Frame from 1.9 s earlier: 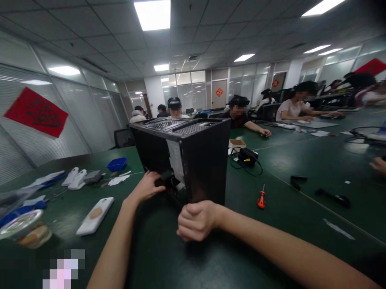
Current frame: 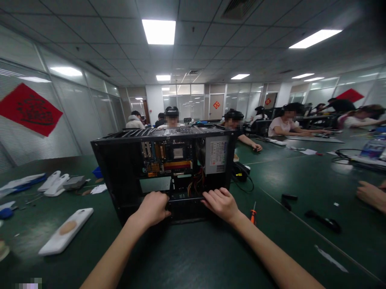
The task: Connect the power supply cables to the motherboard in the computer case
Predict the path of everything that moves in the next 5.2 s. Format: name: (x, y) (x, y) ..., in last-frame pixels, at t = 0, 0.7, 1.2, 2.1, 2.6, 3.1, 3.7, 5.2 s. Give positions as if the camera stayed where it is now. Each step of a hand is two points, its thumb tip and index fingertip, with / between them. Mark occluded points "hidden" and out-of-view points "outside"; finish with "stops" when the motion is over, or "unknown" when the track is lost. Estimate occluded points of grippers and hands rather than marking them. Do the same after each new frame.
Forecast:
multicolored power cable bundle with black connector: (193, 187) hidden hidden (162, 179) (175, 177) (175, 179) (178, 183) (172, 183)
left hand: (167, 213)/(165, 208) (184, 209)/(167, 208) (181, 204)/(168, 206) (161, 177)/(165, 167) (176, 187)/(177, 164) (178, 194)/(180, 167) (178, 194)/(185, 174) (180, 193)/(181, 171)
right hand: (203, 198)/(204, 195) (188, 189)/(187, 193) unknown

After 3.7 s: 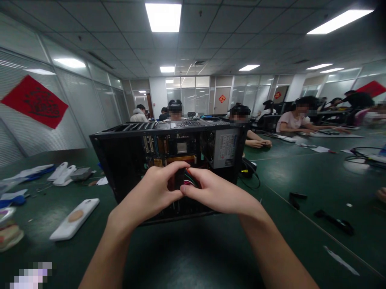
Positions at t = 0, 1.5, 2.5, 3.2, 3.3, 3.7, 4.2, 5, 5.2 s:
left hand: (183, 190)/(190, 169) (186, 189)/(187, 166) (191, 198)/(189, 166) (194, 197)/(190, 165) (193, 194)/(189, 164) (196, 195)/(193, 167) (194, 192)/(192, 165) stops
right hand: (181, 188)/(179, 190) (177, 189)/(176, 189) (182, 191)/(180, 191) (186, 181)/(182, 184) (190, 176)/(185, 178) (193, 189)/(185, 182) (188, 189)/(175, 177) (185, 188)/(171, 177) (185, 186)/(172, 176)

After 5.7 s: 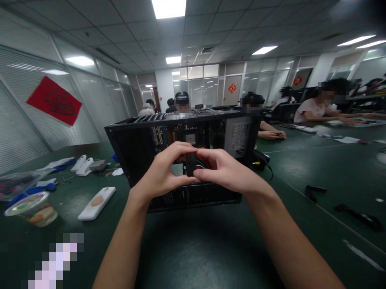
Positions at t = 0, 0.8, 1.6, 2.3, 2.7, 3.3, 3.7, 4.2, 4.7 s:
multicolored power cable bundle with black connector: (192, 165) (202, 154) (191, 156) (191, 167) stops
left hand: (200, 181)/(198, 154) (196, 161)/(197, 151) (184, 153)/(184, 147) (184, 164)/(187, 161) (186, 165)/(189, 162) (185, 164)/(186, 162) (185, 164)/(185, 162) (185, 160)/(184, 162) (191, 170)/(188, 179)
right hand: (193, 175)/(182, 166) (197, 158)/(193, 141) (198, 153)/(186, 143) (204, 164)/(201, 163) (201, 166)/(199, 165) (200, 166)/(199, 165) (198, 168)/(199, 166) (200, 162)/(201, 161) (199, 165)/(194, 164)

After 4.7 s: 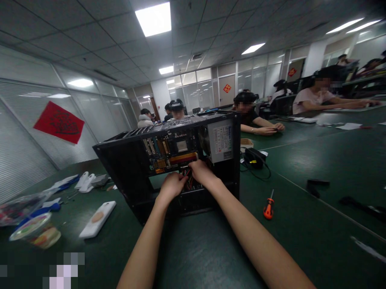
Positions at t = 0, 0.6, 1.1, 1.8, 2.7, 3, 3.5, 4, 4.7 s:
left hand: (187, 177)/(185, 186) (187, 178)/(184, 183) (187, 178)/(184, 182) (186, 177)/(183, 180) (181, 170)/(182, 169) (183, 169)/(182, 171) (181, 170)/(182, 171) stops

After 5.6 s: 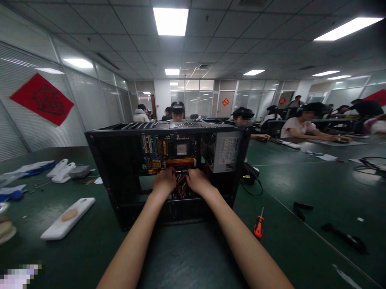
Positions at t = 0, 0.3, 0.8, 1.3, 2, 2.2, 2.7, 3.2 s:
black computer case: (171, 173) (171, 173) (171, 173) (171, 173) (171, 173) (165, 180) stops
left hand: (173, 173)/(175, 172) (174, 174)/(175, 172) (174, 174)/(175, 173) (174, 175)/(175, 175) (177, 176)/(174, 176) (187, 180)/(184, 185) (195, 189)/(189, 196) (194, 184)/(190, 190)
right hand: (188, 175)/(188, 178) (189, 175)/(188, 178) (188, 175)/(188, 178) (188, 175)/(188, 178) (188, 171)/(189, 175) (193, 180)/(197, 185) (200, 200)/(205, 197) (207, 200)/(209, 201)

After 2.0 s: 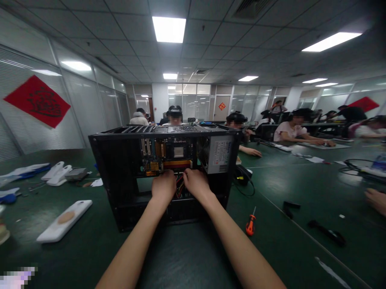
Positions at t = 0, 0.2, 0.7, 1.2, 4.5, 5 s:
black computer case: (168, 176) (162, 179) (165, 177) (168, 177) (132, 191) (142, 191)
left hand: (173, 178)/(171, 178) (183, 181)/(180, 187) (190, 189)/(185, 197) (189, 185)/(186, 191) unknown
right hand: (184, 173)/(185, 176) (188, 181)/(192, 187) (195, 201)/(200, 198) (201, 201)/(203, 202) (72, 260)/(89, 261) (98, 258)/(108, 264)

